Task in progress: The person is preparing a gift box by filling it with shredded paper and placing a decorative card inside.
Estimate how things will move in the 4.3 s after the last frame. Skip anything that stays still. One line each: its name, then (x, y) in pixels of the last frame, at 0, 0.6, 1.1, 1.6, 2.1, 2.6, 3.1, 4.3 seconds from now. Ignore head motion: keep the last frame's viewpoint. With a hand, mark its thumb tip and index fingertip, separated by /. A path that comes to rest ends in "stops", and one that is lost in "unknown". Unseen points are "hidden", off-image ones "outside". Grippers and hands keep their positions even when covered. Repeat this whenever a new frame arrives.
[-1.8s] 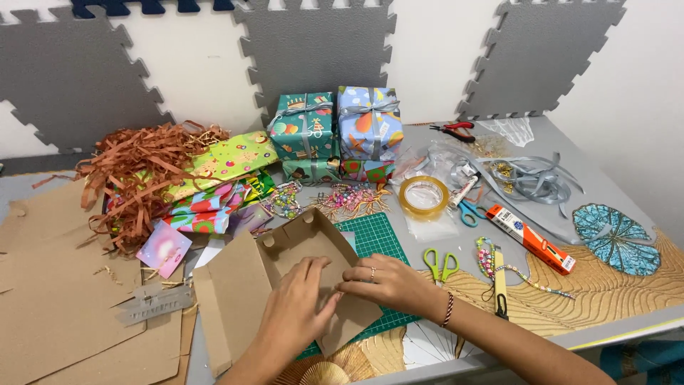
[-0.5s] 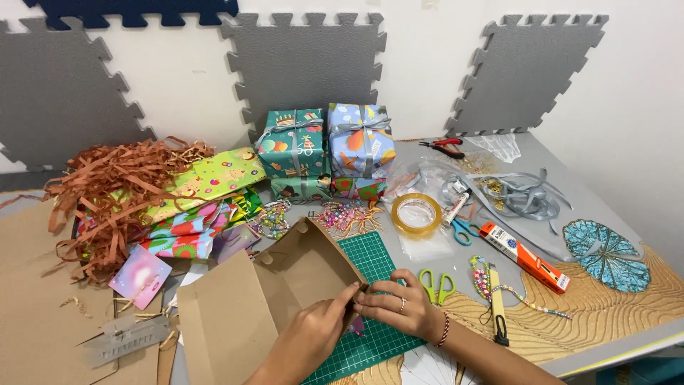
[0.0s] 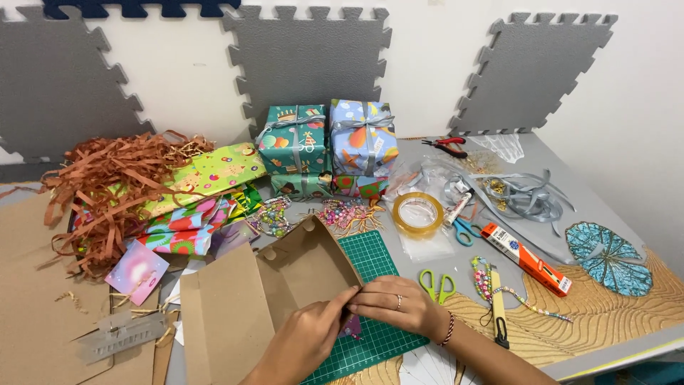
brown cardboard box with lid: (280, 291) (286, 282) (281, 278) (290, 277) (291, 276) (296, 275) (304, 271) (298, 275)
left hand: (343, 317)/(355, 286) (320, 358)/(326, 305) (290, 329)/(279, 333) (316, 315)/(311, 323) (324, 312)/(317, 325) (323, 307)/(314, 317) (328, 306)/(324, 310) (314, 320)/(316, 326)
right hand: (362, 311)/(352, 306) (355, 307)/(353, 291) (325, 307)/(320, 302) (321, 328)/(323, 336) (326, 321)/(322, 327) (325, 316)/(324, 317) (328, 312)/(330, 312) (351, 298)/(341, 284)

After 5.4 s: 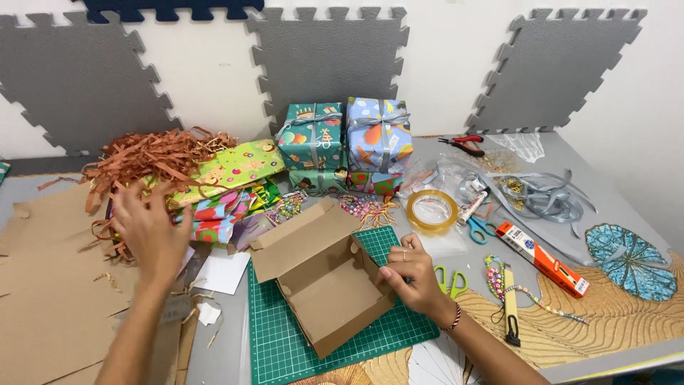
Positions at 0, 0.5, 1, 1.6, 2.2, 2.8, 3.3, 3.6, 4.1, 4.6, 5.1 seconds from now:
brown cardboard box with lid: (324, 280) (325, 283) (321, 283) (339, 288) (332, 273) (332, 266) (335, 275) (341, 273) (336, 267) (332, 270) (324, 258)
handful of rust-brown shredded paper: (120, 209) (110, 184) (191, 221) (351, 296) (343, 276) (332, 279) (335, 283) (339, 285) (331, 277) (320, 291) (314, 293)
left hand: (191, 210)/(169, 189) (91, 188)/(96, 187) unknown
right hand: (382, 266)/(381, 288) (374, 269)/(381, 288) (370, 275)/(382, 292) (393, 279)/(384, 281) (375, 311)/(358, 291) (378, 266)/(365, 259) (329, 245)/(326, 233) (330, 241)/(320, 240) (337, 265)/(321, 253) (335, 287)/(329, 277) (340, 275)/(337, 283)

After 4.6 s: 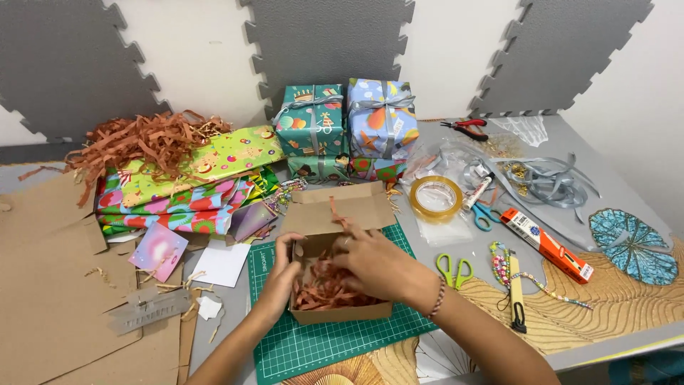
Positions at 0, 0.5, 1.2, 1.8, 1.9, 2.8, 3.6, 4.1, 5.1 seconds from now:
brown cardboard box with lid: (339, 262) (331, 250) (270, 217) (261, 216) (258, 212) (292, 233) (308, 241) (318, 245) (324, 253)
handful of rust-brown shredded paper: (329, 287) (324, 290) (287, 244) (279, 243) (278, 243) (339, 295) stops
pastel card with beaded keychain: hidden hidden (351, 278) (350, 286) (348, 281) (363, 245) (317, 256) (331, 266) (328, 275)
left hand: (297, 265)/(300, 241) (284, 275)/(298, 244) (237, 259)/(231, 216) (218, 254)/(207, 213) (218, 255)/(208, 213) (263, 266)/(262, 224) (275, 270)/(278, 229) (282, 271)/(293, 238) (289, 277)/(294, 237)
right hand: (343, 281)/(336, 271) (349, 269)/(346, 277) (365, 213)/(352, 213) (354, 275)/(341, 231) (353, 277)/(345, 231) (395, 217)/(378, 191) (338, 252)/(334, 228) (360, 246)/(356, 231) (355, 225)/(347, 222)

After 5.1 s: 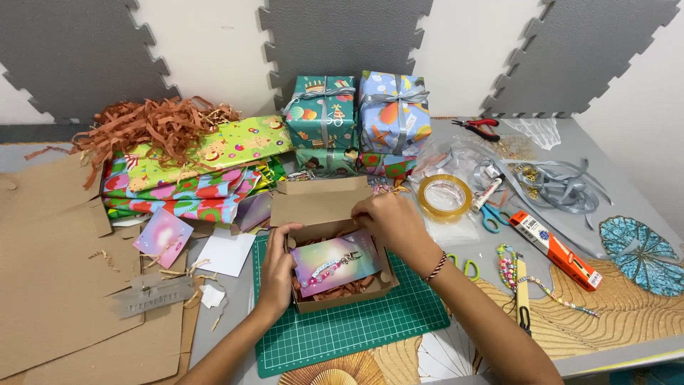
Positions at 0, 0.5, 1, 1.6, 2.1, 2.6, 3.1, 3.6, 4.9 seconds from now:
brown cardboard box with lid: (331, 246) (336, 237) (344, 256) (335, 261) stops
left hand: (294, 267)/(301, 228) (284, 237)/(263, 214) (337, 197)/(340, 182) (366, 202)/(377, 200) (373, 200)/(374, 196) (372, 190)/(372, 190) (376, 191)/(376, 187) (377, 189)/(376, 187) (384, 203)/(385, 181)
right hand: (363, 219)/(355, 215) (382, 179)/(388, 168) (383, 180)/(382, 171) (381, 197)/(375, 181) (378, 197)/(375, 194) (376, 196)/(372, 194) (380, 196)/(372, 199) (381, 194)/(384, 176) (387, 197)/(409, 182)

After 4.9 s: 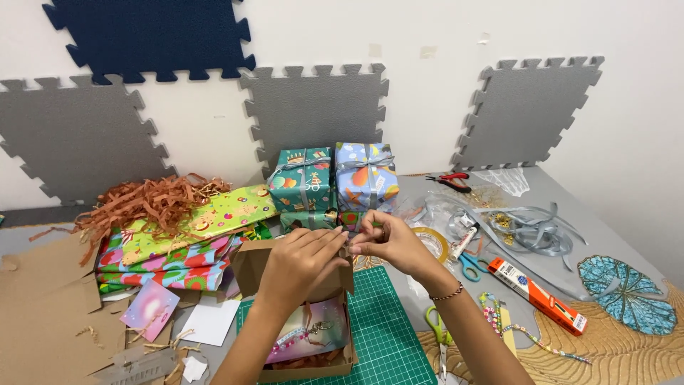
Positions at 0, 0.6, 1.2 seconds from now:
right hand: (349, 252)/(367, 236) (343, 256)/(358, 235) (343, 253)/(339, 240)

